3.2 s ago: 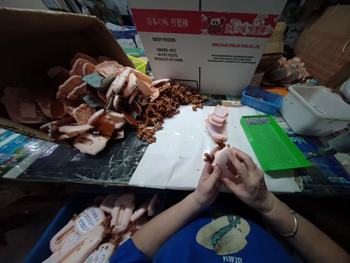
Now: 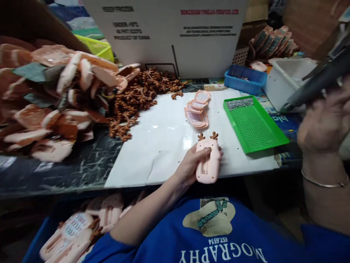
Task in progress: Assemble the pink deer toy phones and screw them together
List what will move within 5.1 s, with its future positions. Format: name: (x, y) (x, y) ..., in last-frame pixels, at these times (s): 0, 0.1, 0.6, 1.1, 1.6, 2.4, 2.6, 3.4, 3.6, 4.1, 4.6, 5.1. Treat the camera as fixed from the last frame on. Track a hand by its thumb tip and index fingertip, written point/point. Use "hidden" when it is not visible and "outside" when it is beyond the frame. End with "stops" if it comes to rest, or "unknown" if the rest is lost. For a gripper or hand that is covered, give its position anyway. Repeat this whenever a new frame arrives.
pink deer toy phone with brown antlers: (208, 161) (214, 165) (231, 157) (233, 158) (233, 157) (234, 160) (232, 161) (232, 159) (232, 159) (233, 161) (232, 162) (230, 182)
gray electric screwdriver: (323, 79) (323, 79) (339, 61) outside outside (335, 88) (340, 88) outside outside (339, 93) (304, 92) outside
left hand: (213, 149)/(215, 145) (222, 154)/(221, 149) (241, 146)/(234, 143) (242, 148)/(235, 144) (241, 146)/(235, 142) (242, 147)/(235, 144) (242, 148)/(235, 144) (237, 149)/(231, 143) (239, 149)/(233, 144) (239, 151)/(234, 145) (237, 151)/(234, 145) (237, 172)/(235, 166)
right hand: (342, 90)/(317, 72) (321, 92)/(334, 65) (286, 97)/(293, 85) (300, 107)/(304, 104) (296, 107)/(301, 103) (263, 123)/(264, 121) unknown

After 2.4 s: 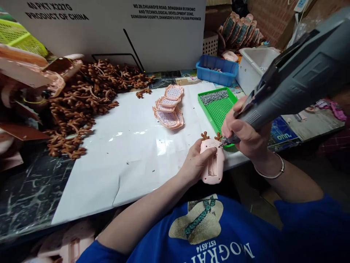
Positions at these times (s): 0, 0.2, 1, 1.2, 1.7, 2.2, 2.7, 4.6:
pink deer toy phone with brown antlers: (212, 161) (211, 161) (211, 159) (211, 159) (212, 161) (211, 162) (210, 185) (193, 147)
gray electric screwdriver: (293, 79) (298, 79) (310, 78) (311, 79) (296, 86) (265, 85) (326, 60) (227, 141)
left hand: (219, 146)/(213, 142) (218, 147)/(213, 143) (214, 149)/(210, 142) (216, 148)/(211, 142) (216, 151)/(212, 144) (214, 150)/(213, 144) (216, 173)/(215, 166) (199, 147)/(200, 140)

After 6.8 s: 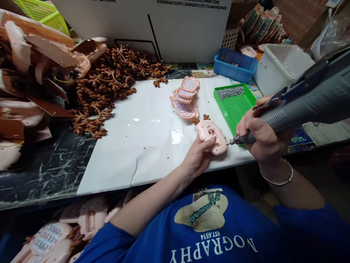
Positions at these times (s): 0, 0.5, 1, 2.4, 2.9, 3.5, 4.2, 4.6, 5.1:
gray electric screwdriver: (306, 101) (305, 111) (323, 34) (331, 32) (326, 28) (307, 46) (292, 55) (324, 39) (289, 93)
right hand: (249, 119)/(257, 106) (243, 132)/(253, 123) (309, 50)/(285, 54) (245, 91)/(241, 96) (306, 66)/(292, 57) (272, 64)/(272, 63) (261, 69)/(263, 68) (279, 59)/(285, 55) (231, 133)/(232, 108)

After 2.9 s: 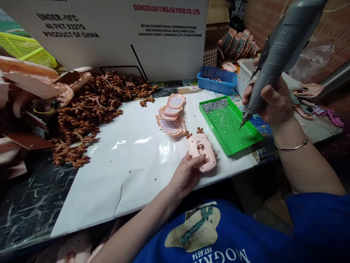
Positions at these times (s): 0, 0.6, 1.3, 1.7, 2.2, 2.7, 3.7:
pink deer toy phone with brown antlers: (202, 152) (202, 152) (202, 152) (202, 152) (199, 152) (199, 152) (134, 198)
gray electric screwdriver: (282, 51) (272, 64) (262, 71) (281, 60) (257, 111) (256, 113) hidden
left hand: (207, 155)/(208, 145) (207, 155)/(208, 145) (207, 154)/(207, 145) (202, 150)/(204, 142) (204, 155)/(203, 146) (207, 153)/(206, 146) (124, 197)/(140, 182)
right hand: (266, 87)/(257, 78) (242, 83)/(245, 80) (235, 87)/(239, 85) (243, 82)/(248, 77) (204, 158)/(204, 132) (200, 162)/(203, 148) unknown

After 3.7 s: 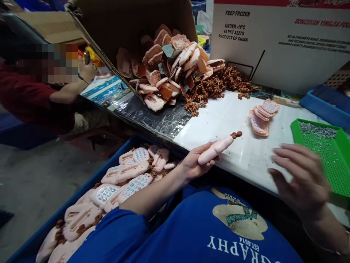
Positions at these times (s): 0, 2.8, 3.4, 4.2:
left hand: (213, 145)/(224, 143) outside/(339, 187) (321, 187)/(315, 185) (319, 186)/(314, 186)

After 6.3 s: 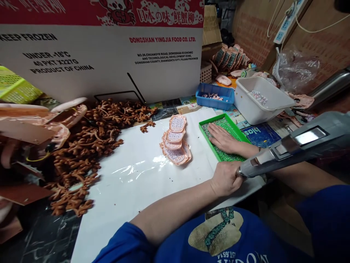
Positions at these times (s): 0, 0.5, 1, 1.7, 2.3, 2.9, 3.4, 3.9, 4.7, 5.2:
gray electric screwdriver: (295, 145) (288, 153) (288, 154) (286, 158) (286, 157) (288, 148) (284, 152) (288, 137) (212, 122) (200, 116)
green perforated screw tray: (224, 139) (224, 139) (224, 139) (224, 139) (224, 139) (224, 139) (224, 139) (227, 144) (233, 154) (228, 142)
left hand: (242, 174)/(240, 177) (234, 180)/(233, 183) (234, 180)/(232, 182) (236, 180)/(233, 183) (235, 180)/(233, 182) (233, 179)/(232, 182) (233, 179)/(230, 182) (229, 175)/(227, 180) (201, 162)/(203, 159) (200, 161)/(204, 159)
right hand: (210, 139)/(207, 128) (217, 161)/(209, 148) (218, 155)/(209, 149) (212, 130)/(206, 130) (210, 132)/(201, 129) (211, 150)/(203, 143) (214, 151)/(212, 152) unknown

